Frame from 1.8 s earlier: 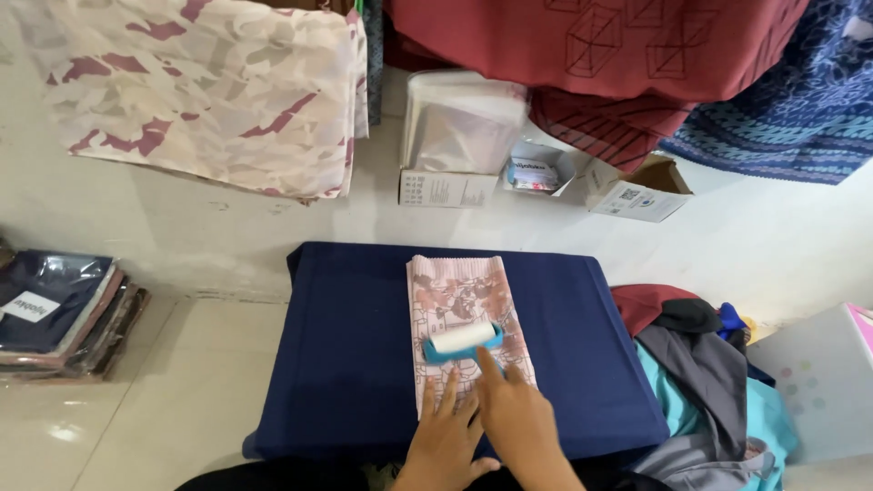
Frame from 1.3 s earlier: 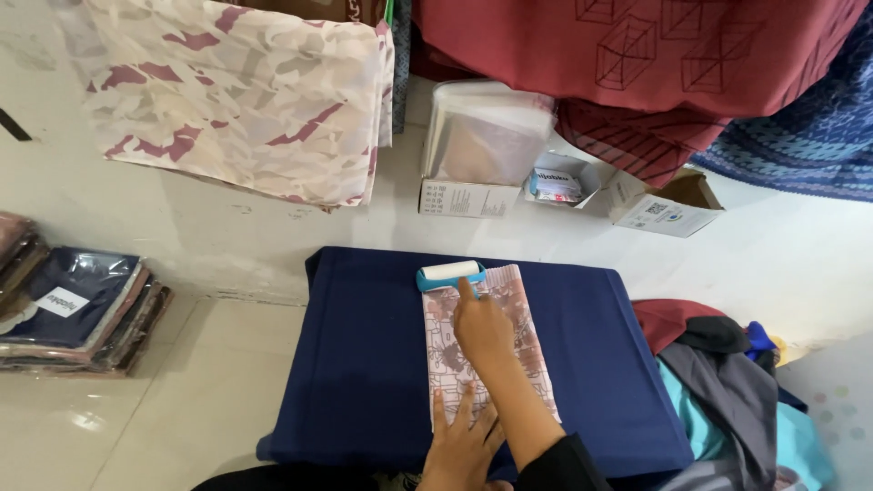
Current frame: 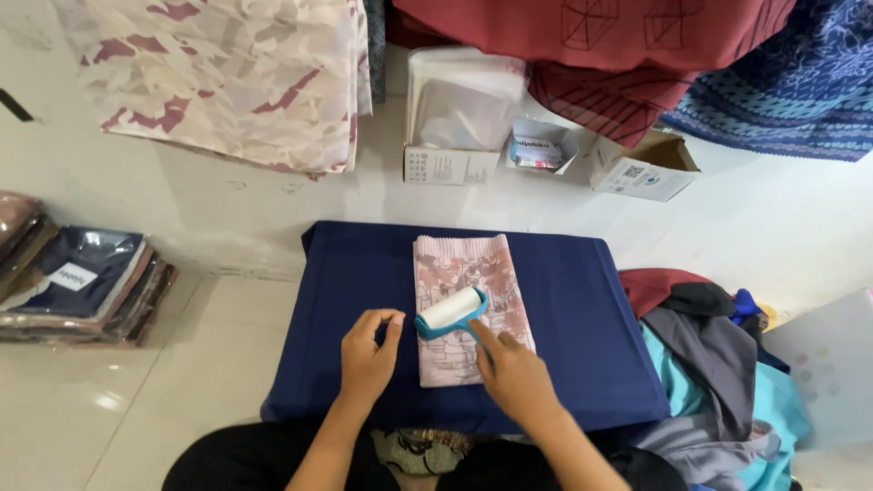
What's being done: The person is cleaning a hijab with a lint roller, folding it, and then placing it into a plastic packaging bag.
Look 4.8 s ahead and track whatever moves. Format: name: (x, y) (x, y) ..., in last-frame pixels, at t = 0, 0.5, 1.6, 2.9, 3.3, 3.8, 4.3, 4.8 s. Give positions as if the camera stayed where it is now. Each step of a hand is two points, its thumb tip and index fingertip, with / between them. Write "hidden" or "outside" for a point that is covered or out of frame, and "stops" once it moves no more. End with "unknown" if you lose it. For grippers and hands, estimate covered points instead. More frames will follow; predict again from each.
blue lint roller: (458, 318) (487, 377) (499, 266) (451, 242) (504, 330) (513, 328) (680, 151) (658, 162)
left hand: (399, 320)/(399, 315) (434, 348)/(427, 314) (437, 347)/(427, 312) (456, 362)/(426, 318) (456, 356)/(428, 316) (455, 357)/(432, 312) (455, 359)/(432, 319) (452, 368)/(430, 325)
right hand: (482, 350)/(476, 319) (520, 425)/(514, 384) (505, 291)/(512, 266) (460, 261)/(463, 240) (528, 374)/(527, 337) (529, 372)/(534, 337) (706, 204)/(715, 171) (739, 175)/(752, 157)

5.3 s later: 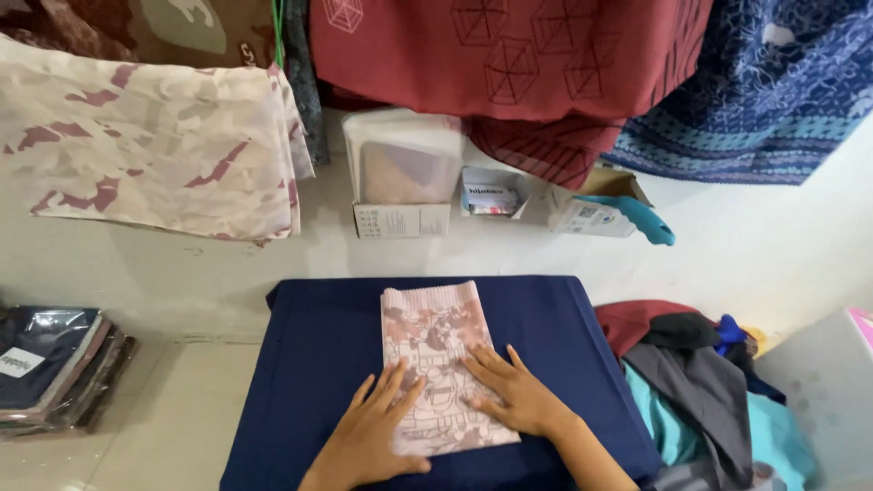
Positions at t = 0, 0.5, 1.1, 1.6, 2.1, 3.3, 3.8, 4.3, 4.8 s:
pink patterned hijab: (443, 366) (436, 373) (434, 336) (427, 332) (420, 330) (443, 312) (485, 406) (479, 379) (469, 382)
left hand: (430, 470)/(422, 378) (384, 463)/(417, 416) (382, 318)/(382, 348) (384, 315)/(376, 321) (385, 298)/(368, 309) (410, 311)/(401, 295) (426, 438)/(452, 434) (446, 369)/(438, 361) (452, 362)/(435, 357)
right hand: (473, 401)/(464, 358) (506, 450)/(461, 381) (477, 322)/(482, 341) (471, 315)/(477, 313) (461, 301)/(470, 312) (483, 308)/(501, 272) (560, 457)/(532, 415) (530, 371)/(531, 376) (503, 365)/(492, 345)

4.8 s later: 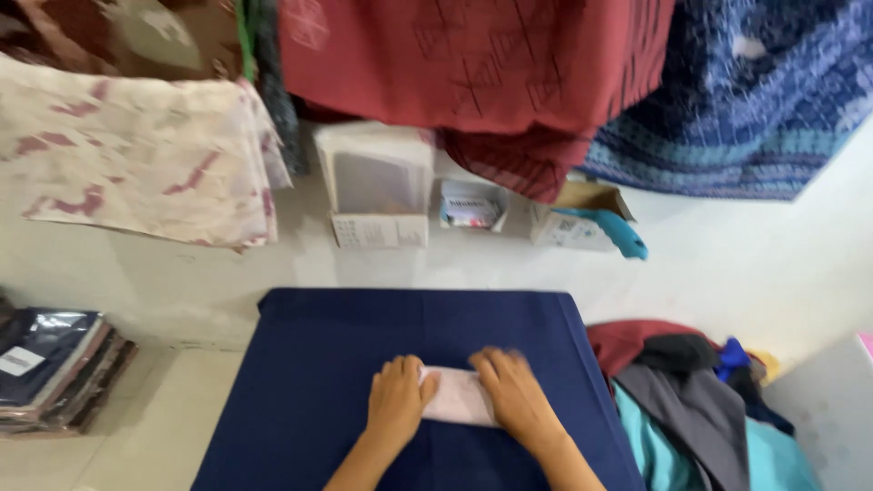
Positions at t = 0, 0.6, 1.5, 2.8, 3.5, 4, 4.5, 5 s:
pink patterned hijab: (456, 396) (443, 405) (553, 371) (550, 381) (548, 377) stops
clear plastic bag: hidden hidden hidden (362, 403) (368, 377) (359, 359) (362, 362) (363, 368)
left hand: (435, 376)/(418, 370) (435, 362)/(438, 364) (323, 144)/(319, 125) (392, 442)/(391, 432) (303, 395)/(303, 383) (341, 402)/(331, 429) (377, 416)/(378, 410) (387, 393)/(387, 391)
right hand: (482, 380)/(471, 359) (472, 415)/(455, 387) (545, 392)/(548, 358) (543, 393)/(547, 360) (538, 387)/(544, 356) stops

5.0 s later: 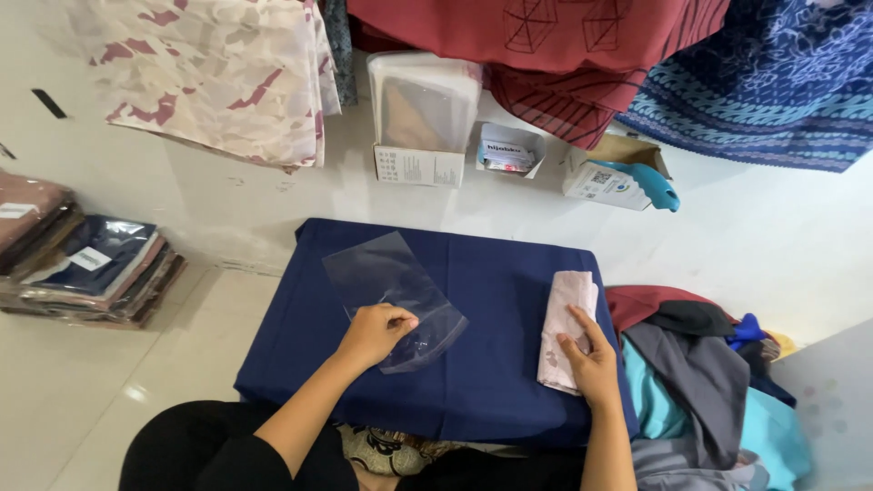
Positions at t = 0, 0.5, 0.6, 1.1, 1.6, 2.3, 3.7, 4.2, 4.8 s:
pink patterned hijab: (567, 330) (485, 374) (484, 375) (484, 382) (480, 379) (459, 352) (430, 340) (412, 316) (390, 298)
clear plastic bag: (394, 299) (396, 297) (395, 291) (405, 291) (430, 293) (408, 294) (393, 308) (393, 304) (391, 302)
left hand: (415, 324)/(414, 323) (427, 314)/(428, 311) (435, 314)/(435, 308) (444, 323)/(448, 315) (457, 346)/(468, 339) (399, 313)/(436, 325) (364, 343)/(385, 340) stops
right hand: (559, 340)/(569, 311) (494, 388)/(465, 355) (494, 390)/(462, 360) (490, 391)/(472, 353) (477, 384)/(496, 310) (466, 364)/(462, 304) (422, 374)/(405, 337) (400, 345)/(389, 317) (420, 348)/(403, 322)

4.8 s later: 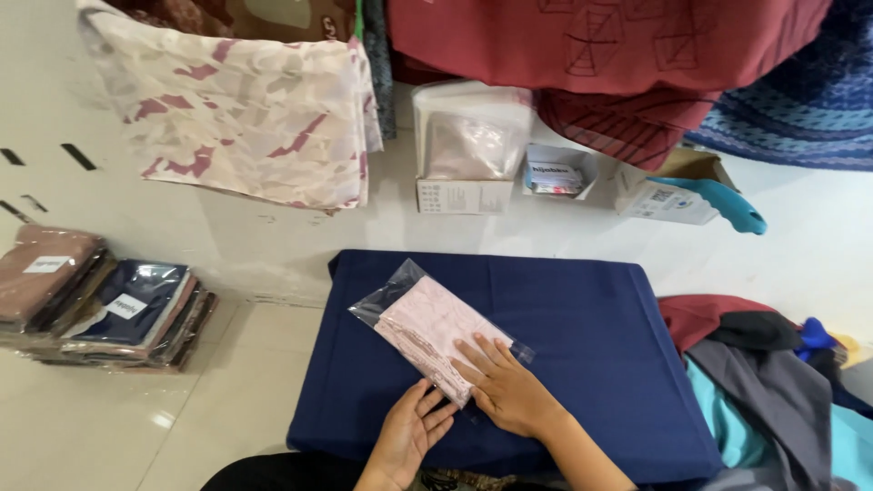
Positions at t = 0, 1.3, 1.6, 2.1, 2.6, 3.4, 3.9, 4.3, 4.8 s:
pink patterned hijab: (441, 337) (485, 352) (513, 357) (493, 351) (504, 351) (504, 351) (497, 361) (486, 353) (470, 318)
clear plastic bag: (439, 338) (498, 353) (531, 363) (509, 356) (522, 359) (522, 359) (512, 366) (506, 358) (488, 318)
left hand: (415, 386)/(433, 380) (509, 433)/(517, 407) (455, 345)/(457, 319) (483, 322)/(482, 295) (496, 341)/(497, 308) (506, 345)/(493, 310) (473, 318)/(484, 302) (455, 311)/(457, 303) (421, 316)/(422, 293)
right hand: (476, 387)/(455, 360) (570, 382)/(521, 361) (600, 389)/(557, 375) (547, 323)/(555, 295) (510, 340)/(537, 313) (505, 349)/(533, 316) (557, 334)/(556, 311) (575, 328)/(565, 331) (582, 306)/(575, 297)

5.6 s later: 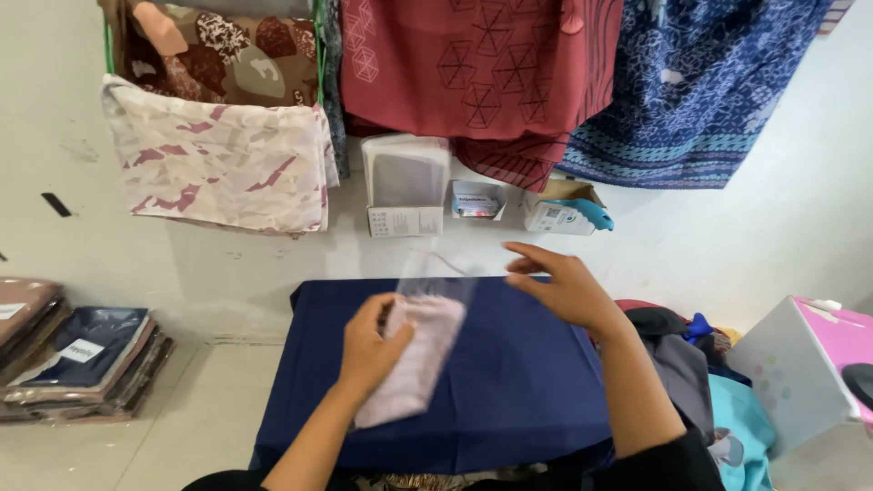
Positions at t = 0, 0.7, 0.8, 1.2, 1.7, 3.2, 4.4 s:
clear plastic bag: (413, 337) (430, 371) (430, 371) (430, 371) (430, 371) (421, 348) (428, 348)
white hijabku label card: hidden hidden hidden hidden hidden (439, 269) (485, 344)
left hand: (407, 329)/(401, 300) (447, 394)/(448, 352) (414, 360)/(412, 332) (411, 364)/(392, 333) (410, 360)/(391, 333) (369, 341)/(372, 335) (454, 360)/(451, 345)
right hand: (516, 285)/(506, 245) (530, 364)/(531, 353) (498, 363)/(498, 349) (433, 366)/(454, 334) (431, 358)/(447, 330) (469, 268)/(455, 275) (499, 351)/(496, 353)

